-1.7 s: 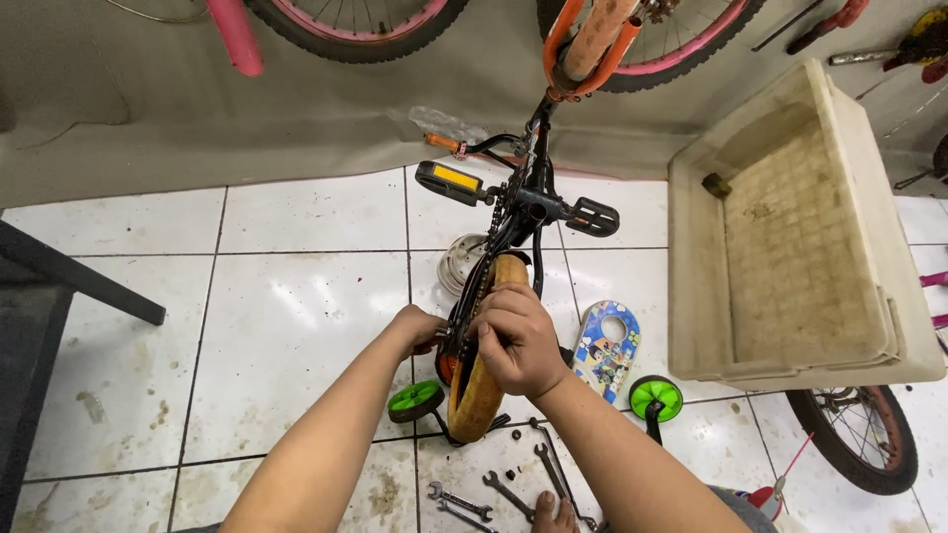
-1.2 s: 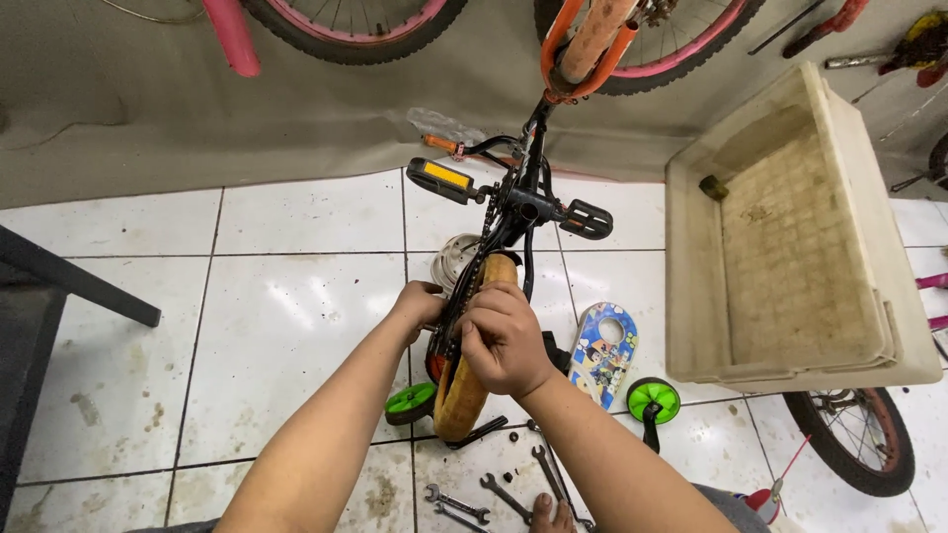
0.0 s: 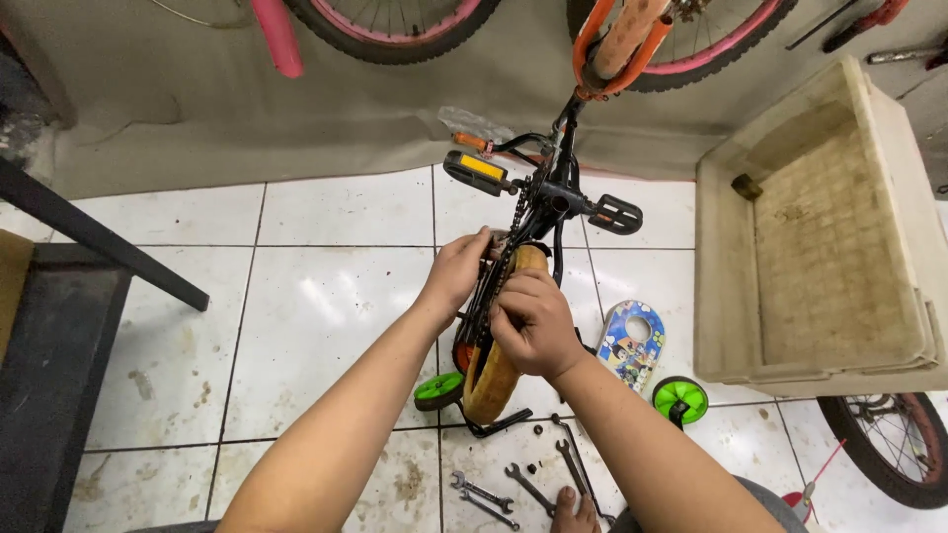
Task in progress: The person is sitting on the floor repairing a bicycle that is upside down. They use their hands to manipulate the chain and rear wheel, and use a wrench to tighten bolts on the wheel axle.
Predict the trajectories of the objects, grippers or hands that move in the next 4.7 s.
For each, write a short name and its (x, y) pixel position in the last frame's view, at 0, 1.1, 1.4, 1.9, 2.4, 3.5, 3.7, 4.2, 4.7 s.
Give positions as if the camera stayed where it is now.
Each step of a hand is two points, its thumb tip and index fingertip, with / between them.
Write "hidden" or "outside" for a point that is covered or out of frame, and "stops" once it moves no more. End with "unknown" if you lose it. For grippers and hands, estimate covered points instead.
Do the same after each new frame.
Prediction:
small black and orange bicycle: (542, 213) (555, 230) (559, 233) (549, 230) (546, 232) (546, 221) stops
black open-end wrench: (486, 261) hidden hidden (470, 370) (467, 392) (458, 344) (460, 334) (462, 328) (470, 327)
left hand: (484, 229)/(498, 244) (481, 312)/(488, 320) (476, 327)/(481, 341) (480, 361)/(479, 361) (482, 399)/(482, 379) (466, 363)/(466, 348) (466, 353)/(460, 339) (461, 341)/(458, 327) (482, 319)/(465, 322)
right hand: (493, 304)/(503, 326) (495, 313)/(518, 334) (498, 312)/(519, 335) (495, 306)/(515, 331) (504, 301)/(524, 331) (503, 304)/(519, 333) (505, 307)/(519, 335) stops

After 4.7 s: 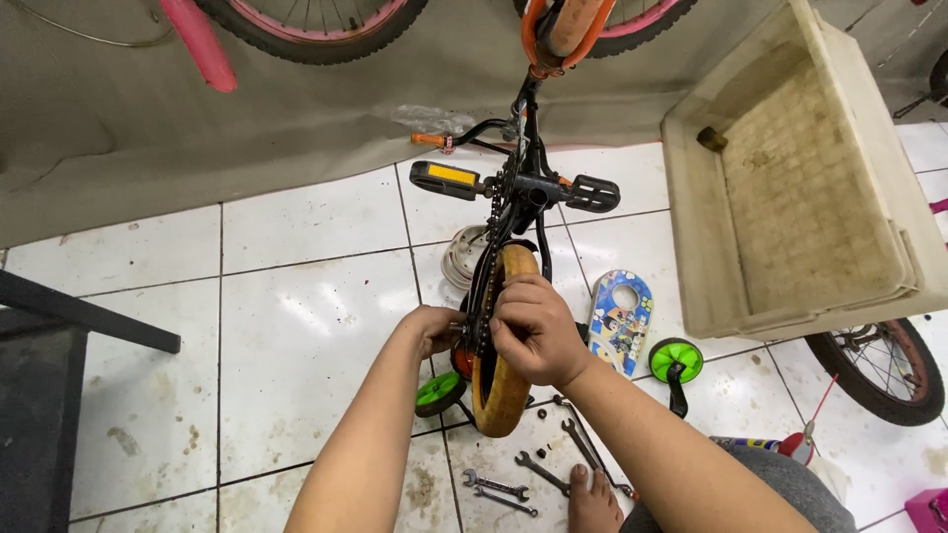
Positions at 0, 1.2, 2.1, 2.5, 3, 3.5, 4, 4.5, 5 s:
small black and orange bicycle: (523, 212) (518, 215) (529, 218) (542, 225) (551, 229) (542, 230) (523, 233) (524, 228) (519, 221)
black open-end wrench: (458, 327) hidden (475, 272) (465, 320) (471, 361) (470, 388) (460, 387) (454, 377) (448, 355)
left hand: (468, 318)/(451, 323) (486, 245)/(477, 239) (470, 267)/(468, 264) (460, 301)/(474, 305) (480, 345)/(476, 348) (478, 387)/(481, 395) (474, 418)/(469, 398) (460, 404)/(451, 380) (448, 369)/(443, 354)

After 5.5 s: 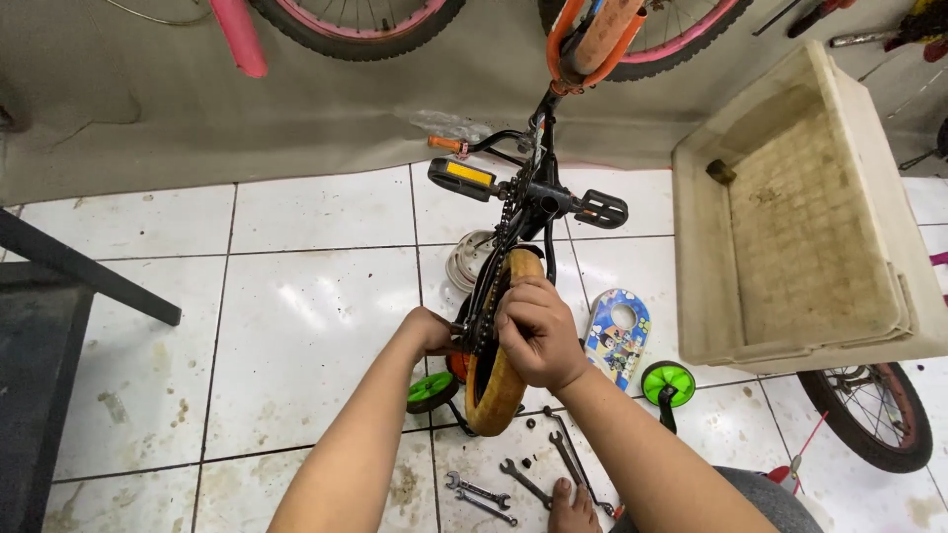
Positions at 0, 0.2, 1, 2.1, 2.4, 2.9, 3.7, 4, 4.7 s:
black open-end wrench: (455, 335) (455, 334) (459, 327) hidden hidden hidden (490, 266) (484, 289) (478, 352)
left hand: (455, 339)/(447, 330) (453, 326)/(440, 327) (466, 318)/(460, 324) (484, 269)/(472, 264) (482, 267)/(475, 260) (489, 245)/(486, 244) (493, 259)/(490, 256) (479, 281)/(481, 279) (485, 331)/(486, 347)

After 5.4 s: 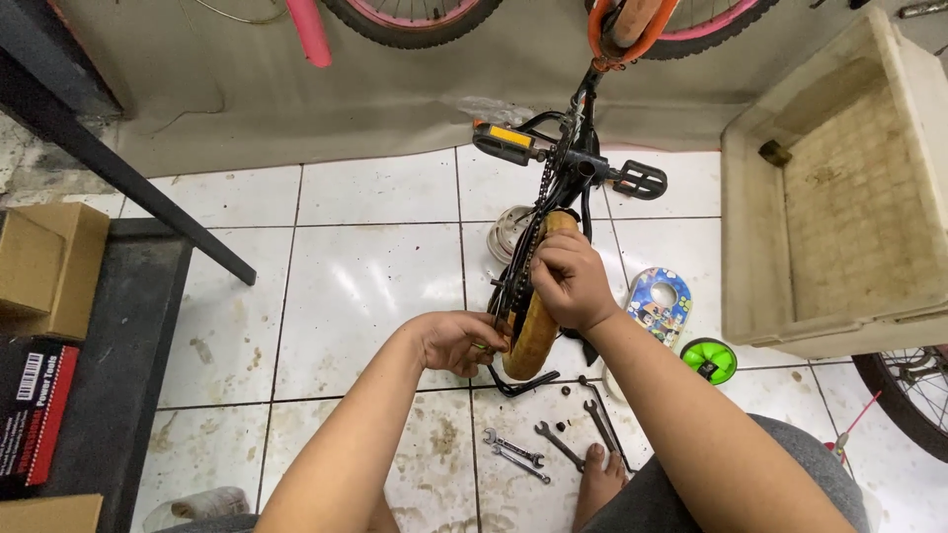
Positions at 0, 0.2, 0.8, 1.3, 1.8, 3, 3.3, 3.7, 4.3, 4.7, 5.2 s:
small black and orange bicycle: (570, 184) (570, 184) (576, 185) (573, 185) (570, 183) (555, 191) (559, 191) (558, 187) (557, 189) (534, 183) (528, 181)
black open-end wrench: (496, 332) (498, 323) (481, 293) (465, 285) (470, 277) (497, 263) (502, 254) (490, 246) (489, 254) (437, 230) (437, 232)
left hand: (502, 344)/(506, 333) (507, 336)/(508, 330) (470, 316)/(472, 319) (505, 288)/(478, 294) (508, 280)/(479, 290) (526, 324)/(496, 295) (528, 323)/(500, 292) (516, 314)/(486, 283) (517, 318)/(486, 288) (463, 299)/(433, 269) (464, 287)/(434, 262)
right hand: (537, 257)/(547, 284) (536, 257)/(548, 286) (534, 256)/(548, 287) (535, 259)/(548, 287) (538, 261)/(546, 282) (543, 305)/(547, 301) (543, 305)/(544, 301) (534, 311)/(538, 300) (531, 339)/(524, 320) (521, 381)/(509, 353) (528, 369)/(523, 350)

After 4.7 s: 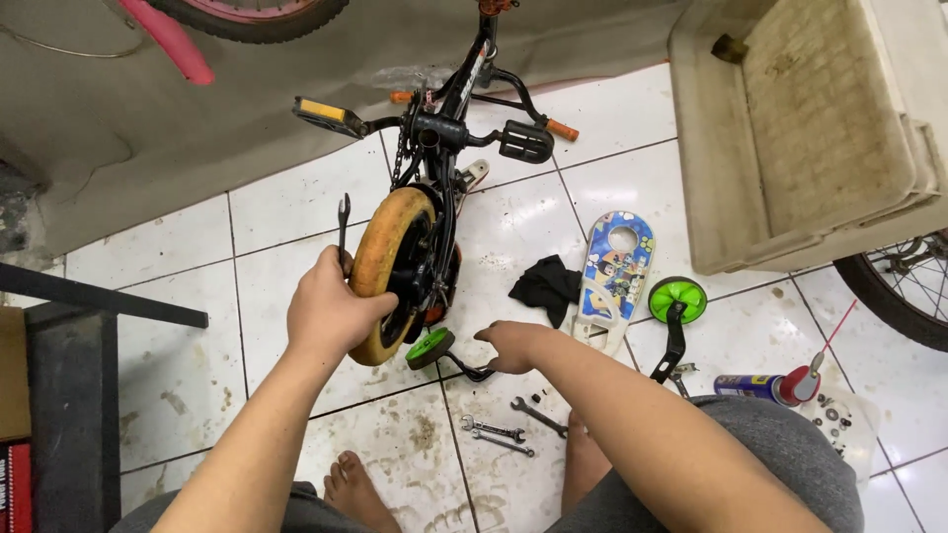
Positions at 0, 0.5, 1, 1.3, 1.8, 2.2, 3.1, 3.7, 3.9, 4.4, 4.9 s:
small black and orange bicycle: (436, 161) (429, 162) (432, 154) (432, 159) (437, 158) (446, 160) (473, 166) (455, 156) (447, 154) (474, 151) (455, 148)
black open-end wrench: (342, 238) (346, 240) (357, 233) (365, 250) (366, 292) (386, 264) (434, 303) (390, 279) (398, 271) (407, 260) (408, 258)
left hand: (387, 304)/(351, 279) (389, 290)/(353, 271) (393, 279)/(361, 259) (395, 287)/(367, 273) (398, 310)/(370, 303) (409, 306)/(380, 284) (451, 302)/(449, 307) (410, 289)/(409, 297) (423, 286)/(417, 290) (444, 268)/(433, 278) (443, 266)/(428, 276)
right hand: (491, 363)/(478, 335) (505, 345)/(501, 326) (467, 318)/(463, 292) (465, 295)/(464, 281) (452, 236)/(459, 211) (449, 241)/(462, 202) (444, 228)/(491, 194) (447, 269)/(496, 204) (435, 277)/(490, 220) (448, 238)/(509, 210) (444, 293)/(497, 246)

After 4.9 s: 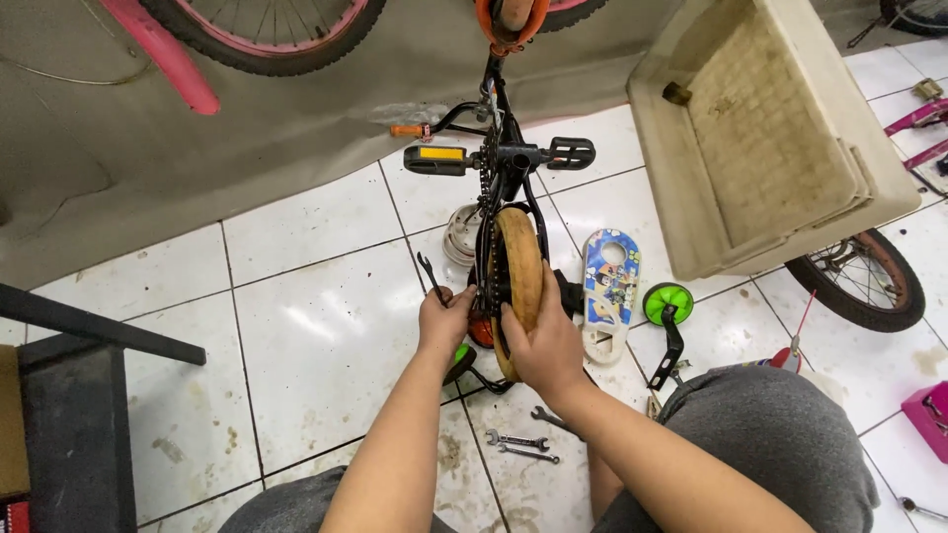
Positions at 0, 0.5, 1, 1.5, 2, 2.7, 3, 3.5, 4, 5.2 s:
right hand: (507, 309)/(544, 266) (498, 287)/(534, 245) (495, 325)/(533, 274) (499, 289)/(530, 275) (494, 358)/(529, 321) (494, 285)/(535, 253) (493, 271)/(529, 241) (494, 296)/(534, 257) (499, 320)/(543, 279) (505, 339)/(544, 291)

